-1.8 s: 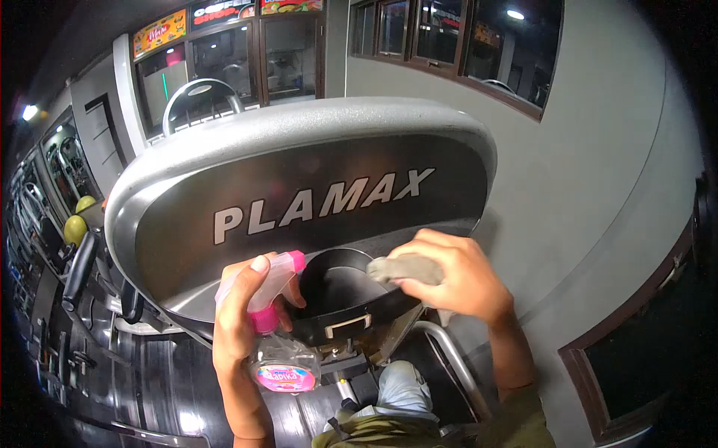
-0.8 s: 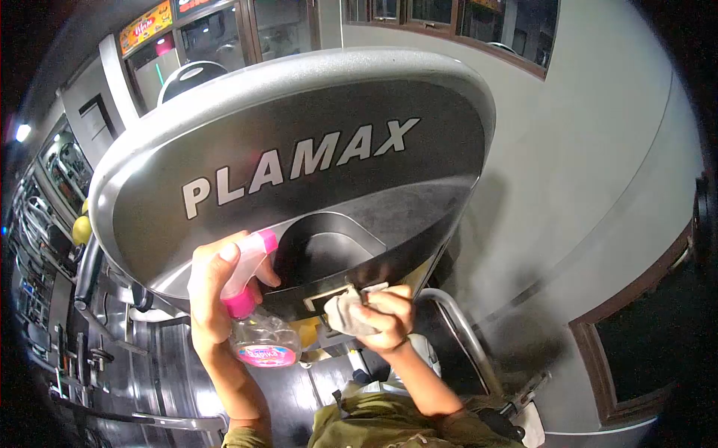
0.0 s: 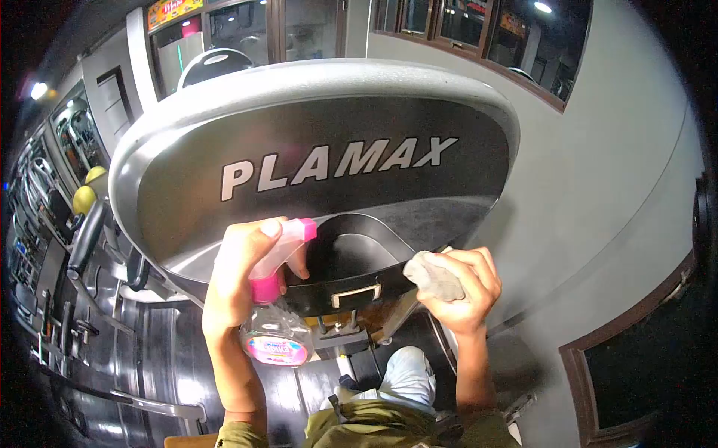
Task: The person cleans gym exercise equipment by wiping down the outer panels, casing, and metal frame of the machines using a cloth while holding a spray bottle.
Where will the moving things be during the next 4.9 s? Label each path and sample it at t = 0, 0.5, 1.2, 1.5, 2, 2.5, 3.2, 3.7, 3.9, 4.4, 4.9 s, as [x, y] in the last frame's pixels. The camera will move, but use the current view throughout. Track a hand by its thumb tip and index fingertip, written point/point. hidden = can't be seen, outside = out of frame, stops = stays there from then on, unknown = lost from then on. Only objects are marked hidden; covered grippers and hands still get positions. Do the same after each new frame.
clear spray bottle with pink nozzle: [269, 307] [252, 296] [230, 291] [227, 283] [226, 285] [231, 288] [232, 288] [226, 288] [222, 285] [164, 230] [163, 156]
gray-green cleaning cloth: [434, 277] [474, 220] [356, 232] [384, 259] [342, 267] [372, 213] [382, 152] [365, 128] [298, 182] [291, 114] [404, 81]
left hand: [269, 218]/[299, 254] [308, 207]/[304, 251] [250, 209]/[277, 257] [235, 221]/[270, 265] [238, 223]/[275, 263] [241, 222]/[275, 264] [233, 215]/[277, 251] [213, 212]/[262, 247] [206, 205]/[260, 242] [145, 124]/[194, 178] [197, 18]/[212, 61]
right hand: [416, 287]/[428, 259] [468, 235]/[459, 203] [369, 236]/[375, 233] [390, 239]/[388, 240] [354, 259]/[329, 250] [389, 214]/[389, 209] [398, 142]/[380, 131] [364, 128]/[344, 108] [318, 170]/[289, 164] [322, 104]/[295, 78] [407, 97]/[386, 58]

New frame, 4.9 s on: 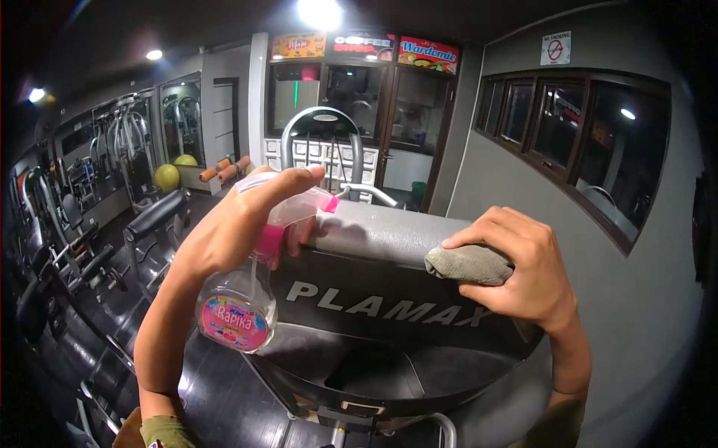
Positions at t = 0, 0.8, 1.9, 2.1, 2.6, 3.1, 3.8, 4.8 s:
clear spray bottle with pink nozzle: [252, 272] [228, 233] [176, 213] [172, 217] [182, 291] [216, 344] [212, 358] [199, 348]
gray-green cleaning cloth: [468, 265] [393, 196] [412, 277] [320, 279] [303, 289] [333, 289] [311, 313] [345, 350]
left hand: [299, 160]/[310, 189] [285, 159]/[290, 224] [205, 151]/[224, 213] [197, 161]/[220, 221] [200, 235]/[221, 279] [226, 289]/[247, 321] [230, 313]/[245, 345] [188, 314]/[230, 342]
right hand: [467, 277]/[459, 242] [386, 202]/[381, 192] [396, 282]/[401, 244] [340, 288]/[316, 246] [328, 287]/[301, 271] [356, 288]/[339, 270] [334, 313]/[313, 299] [338, 359]/[350, 344]

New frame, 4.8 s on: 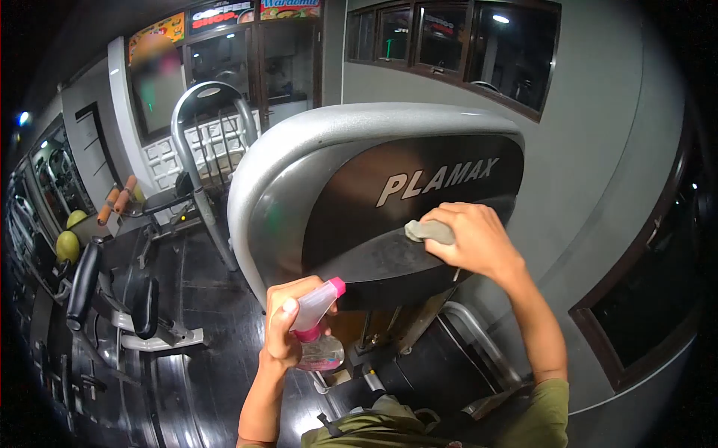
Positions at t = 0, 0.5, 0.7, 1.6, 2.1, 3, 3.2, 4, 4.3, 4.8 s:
clear spray bottle with pink nozzle: [314, 334] [302, 331] [301, 331] [305, 332] [269, 345] [253, 358] [250, 355] [238, 296] [235, 287] [207, 252]
gray-green cleaning cloth: [430, 232] [443, 254] [411, 281] [435, 305] [403, 306] [382, 247] [369, 252] [356, 233] [339, 237] [333, 230]
left hand: [287, 300]/[329, 303] [290, 304]/[324, 312] [291, 306]/[323, 313] [287, 306]/[320, 313] [235, 307]/[279, 313] [221, 321]/[268, 329] [218, 318]/[266, 325] [182, 251]/[250, 263] [169, 234]/[244, 250] [149, 182]/[218, 220]
right hand: [431, 241]/[428, 226] [431, 265]/[442, 244] [406, 289]/[417, 259] [423, 296]/[442, 290] [387, 300]/[402, 288] [376, 258]/[380, 243] [372, 262]/[364, 243] [364, 225]/[360, 230] [347, 229]/[334, 234] [341, 215]/[318, 220]

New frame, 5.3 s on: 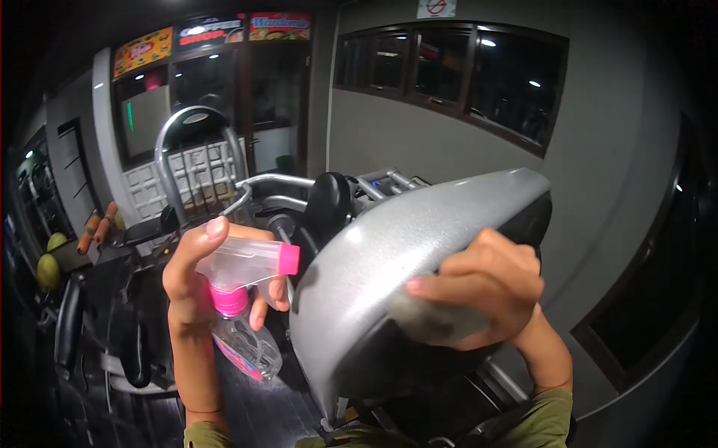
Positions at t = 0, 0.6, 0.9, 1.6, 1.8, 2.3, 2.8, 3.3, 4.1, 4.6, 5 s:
clear spray bottle with pink nozzle: [234, 314] [267, 244] [280, 224] [269, 217] [259, 233] [220, 288] [200, 342] [223, 366] [235, 311] [264, 234] [284, 225]
gray-green cleaning cloth: [435, 317] [508, 232] [441, 199] [369, 316] [477, 255] [397, 378] [356, 406] [357, 405] [409, 431] [445, 199] [297, 335]
left hand: [205, 211]/[279, 277] [334, 149]/[326, 239] [317, 133]/[350, 211] [297, 170]/[315, 226] [289, 193]/[297, 245] [240, 245]/[256, 295] [210, 296]/[241, 342] [238, 323]/[261, 365] [241, 235]/[291, 288] [294, 167]/[312, 229] [312, 178]/[321, 234]
right hand: [431, 304]/[422, 271] [491, 224]/[502, 217] [429, 221]/[442, 192] [374, 324]/[381, 267] [452, 288]/[469, 235] [389, 363]/[410, 338] [351, 387]/[375, 387] [362, 387]/[365, 397] [395, 416]/[420, 416] [429, 219]/[453, 180] [303, 342]/[320, 303]

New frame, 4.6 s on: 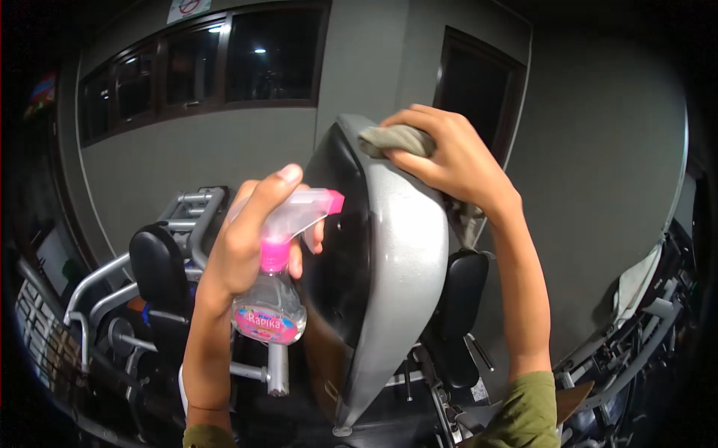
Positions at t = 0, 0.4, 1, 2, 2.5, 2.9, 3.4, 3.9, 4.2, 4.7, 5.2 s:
clear spray bottle with pink nozzle: [273, 272] [252, 260] [261, 283] [267, 303] [276, 305] [291, 326] [288, 341] [303, 402] [309, 416] [308, 411] [295, 403]
gray-green cleaning cloth: [398, 141] [405, 296] [466, 222] [425, 273] [412, 359] [458, 252] [411, 313] [384, 377] [412, 339] [401, 354] [366, 395]
left hand: [294, 161]/[319, 223] [269, 181]/[302, 234] [264, 221]/[303, 264] [275, 264]/[304, 299] [279, 268]/[309, 304] [298, 297]/[323, 327] [282, 303]/[314, 331] [283, 361]/[317, 378] [291, 381]/[317, 394] [302, 375]/[318, 388] [305, 379]/[309, 385]
right hand: [400, 157]/[391, 129] [403, 302]/[396, 257] [447, 228]/[457, 201] [407, 281]/[416, 239] [407, 349]/[429, 344] [439, 260]/[458, 233] [393, 312]/[411, 290] [375, 374]/[379, 363] [392, 338]/[413, 322] [388, 352]/[409, 337] [364, 387]/[374, 380]

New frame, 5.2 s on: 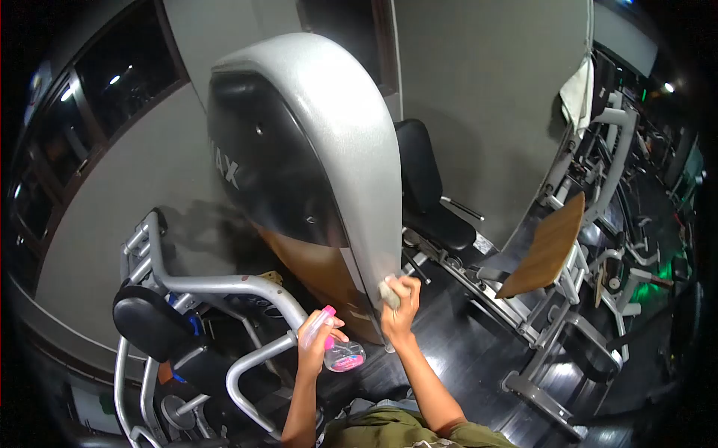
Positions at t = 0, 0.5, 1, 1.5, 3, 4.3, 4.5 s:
clear spray bottle with pink nozzle: [335, 344] [337, 345] [330, 350] [342, 349] [344, 347] [191, 261] [180, 217]
gray-green cleaning cloth: [389, 293] [370, 313] [379, 304] [399, 289] [395, 315] [367, 246] [283, 211]
left hand: [328, 315]/[335, 318] [336, 318]/[344, 320] [328, 324]/[337, 327] [353, 331]/[354, 332] [352, 329]/[352, 333] [168, 210]/[198, 210] [150, 159]/[184, 167]
right hand: [382, 288]/[387, 274] [364, 310]/[370, 298] [375, 301]/[384, 290] [406, 285]/[413, 272] [397, 312]/[406, 303] [348, 246]/[379, 197] [291, 221]/[266, 169]

